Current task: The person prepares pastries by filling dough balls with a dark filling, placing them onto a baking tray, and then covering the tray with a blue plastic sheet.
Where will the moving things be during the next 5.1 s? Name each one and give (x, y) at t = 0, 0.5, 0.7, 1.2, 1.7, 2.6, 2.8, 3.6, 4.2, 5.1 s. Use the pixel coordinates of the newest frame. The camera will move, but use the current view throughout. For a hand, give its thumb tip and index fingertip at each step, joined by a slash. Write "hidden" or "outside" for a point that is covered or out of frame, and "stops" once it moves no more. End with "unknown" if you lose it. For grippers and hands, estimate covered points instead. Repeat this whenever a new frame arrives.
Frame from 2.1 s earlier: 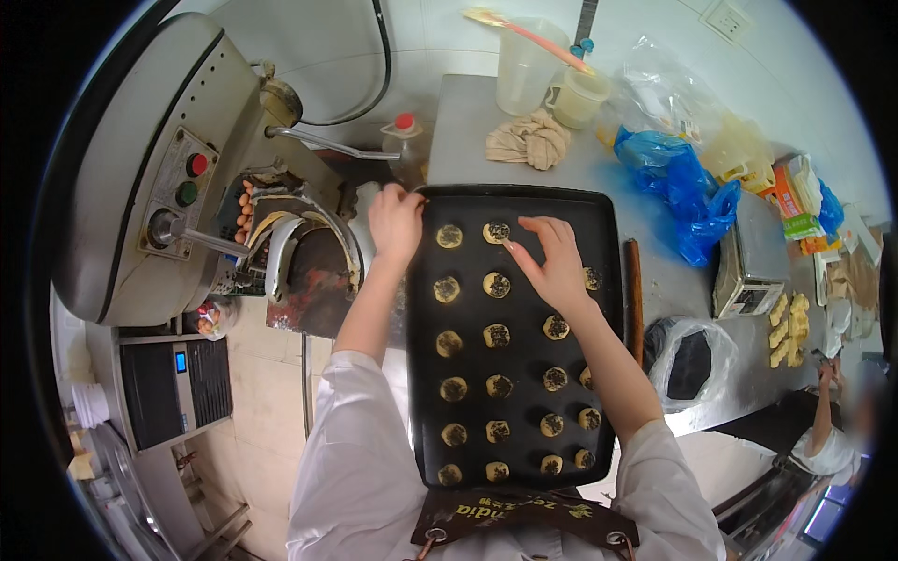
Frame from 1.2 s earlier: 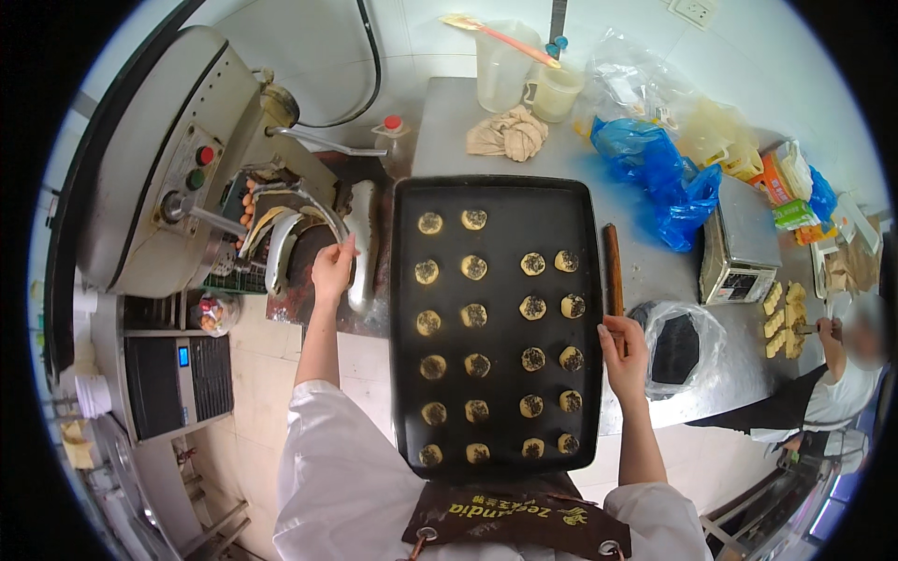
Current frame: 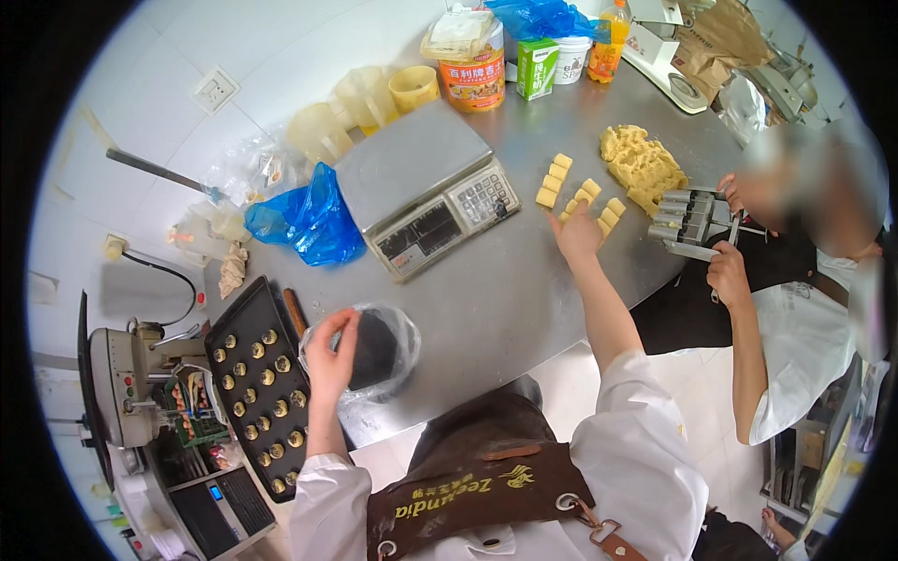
yellow dough ball: (568, 215) (434, 331) (408, 358) hidden hidden hidden hidden (372, 350) (441, 271) (441, 271)
yellow dough ball: hidden hidden hidden (613, 279) (613, 279) (613, 279) (613, 279) (613, 279) (613, 279) (491, 326)
left hand: (351, 325)/(351, 314) (417, 298)/(453, 303) (419, 298)/(436, 314) (385, 342)/(430, 315) (377, 318)/(405, 295) (283, 361)/(301, 339) (282, 352)/(295, 331) (351, 325)/(370, 327) (452, 307)/(478, 312) (496, 290)/(484, 317)
right hand: (556, 220)/(584, 206) (436, 348)/(446, 304) (412, 398)/(418, 334) (372, 374)/(358, 344) (359, 386)/(336, 328) (270, 437)/(247, 425) (270, 431)/(239, 404) (465, 372)/(459, 346) (610, 285)/(633, 288) (533, 343)/(539, 297)

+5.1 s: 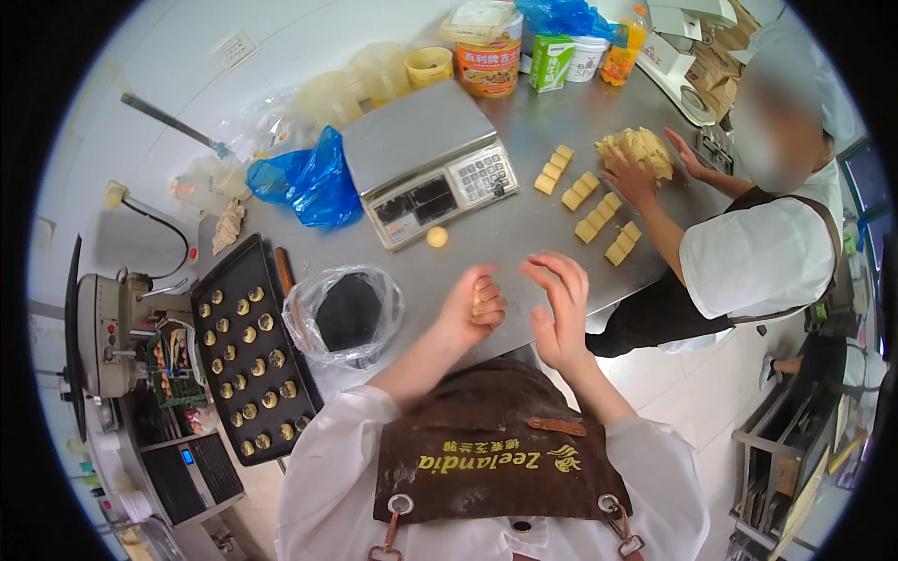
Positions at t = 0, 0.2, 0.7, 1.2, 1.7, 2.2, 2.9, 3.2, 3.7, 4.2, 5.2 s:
yellow dough ball: (436, 237) (436, 237) (436, 237) (436, 237) (436, 237) (436, 237) (448, 236) (447, 245) (375, 304) (361, 307) (256, 259)
yellow dough ball: (478, 297) (464, 300) (433, 302) (419, 318) (412, 315) (406, 313) (370, 344) (353, 342) (314, 342) (348, 322) (241, 273)
left hand: (487, 262)/(472, 287) (460, 261)/(481, 266) (407, 254)/(445, 235) (394, 259)/(403, 288) (400, 283)/(445, 254) (395, 272)/(399, 290) (367, 316)/(379, 324) (346, 319)/(354, 329) (312, 337)/(322, 330) (352, 328)/(345, 316) (255, 276)/(238, 270)
right hand: (518, 310)/(529, 266) (482, 303)/(480, 266) (406, 323)/(400, 258) (428, 321)/(425, 255) (382, 317)/(366, 280) (405, 306)/(413, 228) (432, 243)/(456, 224) (443, 248)/(445, 235) (379, 314)/(375, 296) (368, 311)/(361, 303) (259, 269)/(261, 250)

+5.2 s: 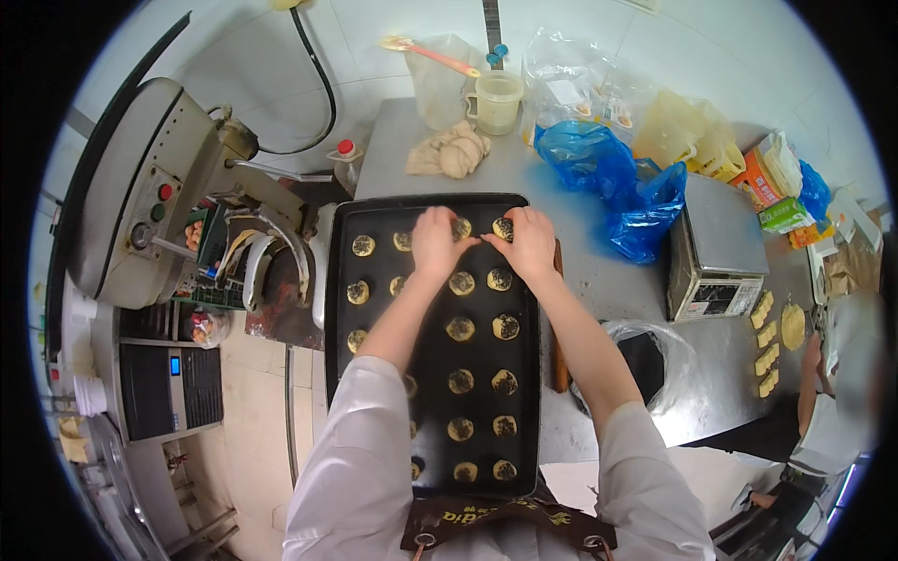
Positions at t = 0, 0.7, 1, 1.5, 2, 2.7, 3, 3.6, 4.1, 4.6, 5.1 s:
blue plastic sheet: (620, 182) (620, 182) (613, 177) (601, 206) outside outside outside outside outside (429, 386) (436, 341)
left hand: (473, 240)/(451, 219) (460, 240)/(443, 198) (336, 302)/(325, 287) (360, 358)/(370, 352) (503, 521)/(424, 464) outside outside outside (313, 528)/(310, 512) (315, 282)/(317, 282) (328, 236)/(311, 236)
right hand: (489, 237)/(508, 218) (499, 241)/(513, 205) (595, 210)/(609, 197) (637, 214)/(648, 202) outside outside outside outside (564, 544)/(575, 538) (561, 256)/(565, 251) (516, 202)/(542, 183)

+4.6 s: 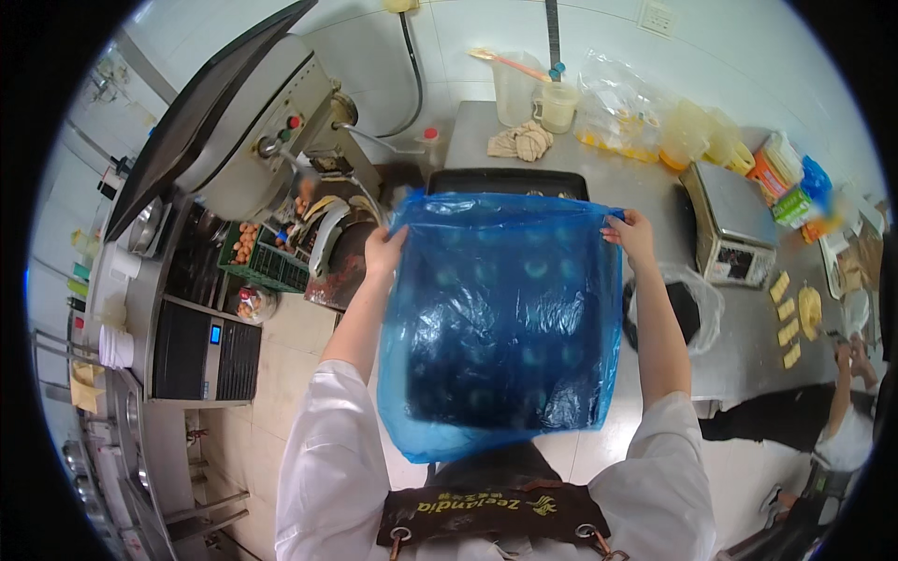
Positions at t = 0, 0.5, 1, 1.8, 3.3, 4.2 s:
blue plastic sheet: (502, 320) (503, 300) (506, 298) (599, 270) stops
empty black baking tray: (189, 109) (189, 109) (189, 109) (224, 93) (506, 290) (508, 288)
left hand: (406, 226)/(405, 230) (409, 203)/(390, 204) (425, 318)/(416, 292) (295, 435)/(300, 428) (407, 326)/(398, 291) (414, 340)/(406, 343)
right hand: (609, 215)/(611, 214) (570, 184)/(588, 170) (595, 273)/(596, 267) (253, 88)/(254, 92) (611, 335)/(610, 332) (598, 340)/(608, 335)

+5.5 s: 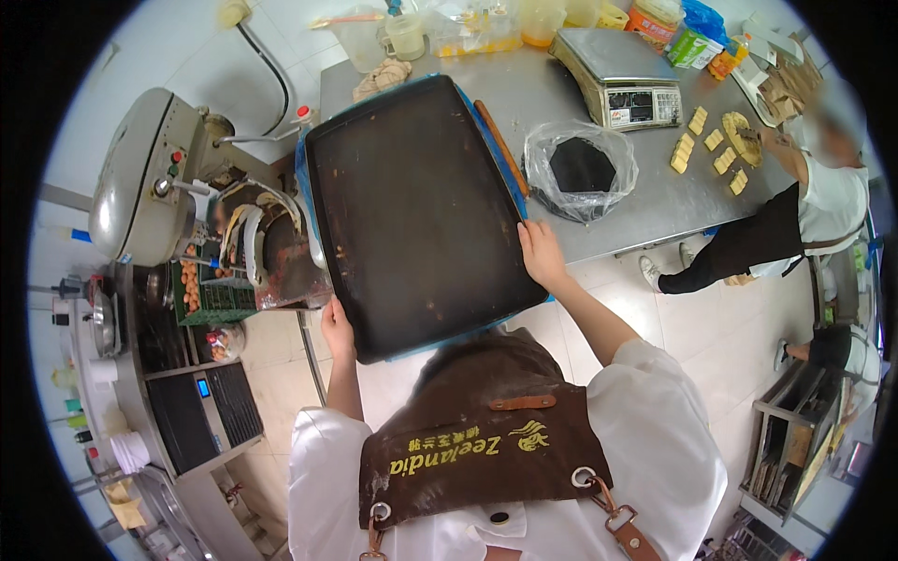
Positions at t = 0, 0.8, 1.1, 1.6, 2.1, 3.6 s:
left hand: (334, 297)/(339, 295) (319, 303)/(331, 304) (323, 304)/(324, 305) (414, 258)/(394, 229) (399, 217)/(383, 195) (393, 182)/(382, 163)
right hand: (521, 229)/(524, 223) (507, 238)/(511, 230) (507, 240)/(511, 229) (445, 269)/(434, 210) (422, 216)/(423, 172) (413, 177)/(408, 154)

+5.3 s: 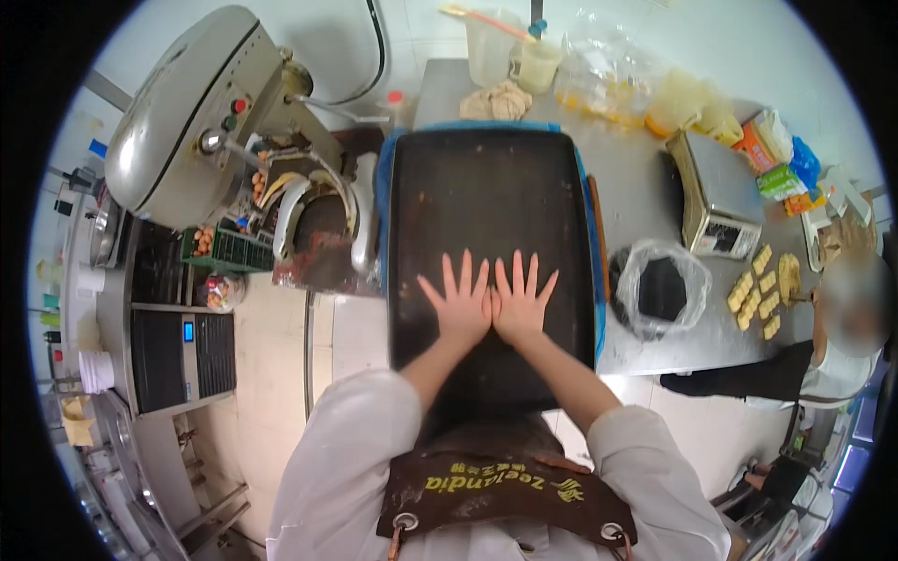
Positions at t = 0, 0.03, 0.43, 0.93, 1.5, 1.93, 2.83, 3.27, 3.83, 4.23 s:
left hand: (487, 295)/(483, 267) (486, 296)/(482, 268) (462, 319)/(454, 287) (479, 335)/(474, 306) (467, 279)/(454, 245) (471, 237)/(458, 204) (481, 211)/(474, 185) (476, 237)/(470, 210) (477, 277)/(472, 249) (466, 233)/(453, 202)
right hand: (493, 291)/(501, 263) (493, 292)/(501, 264) (514, 321)/(529, 287) (488, 337)/(499, 305) (499, 281)/(517, 241) (497, 235)/(517, 194) (493, 209)/(502, 181) (499, 230)/(507, 204) (499, 276)/(509, 245) (499, 227)/(514, 192)

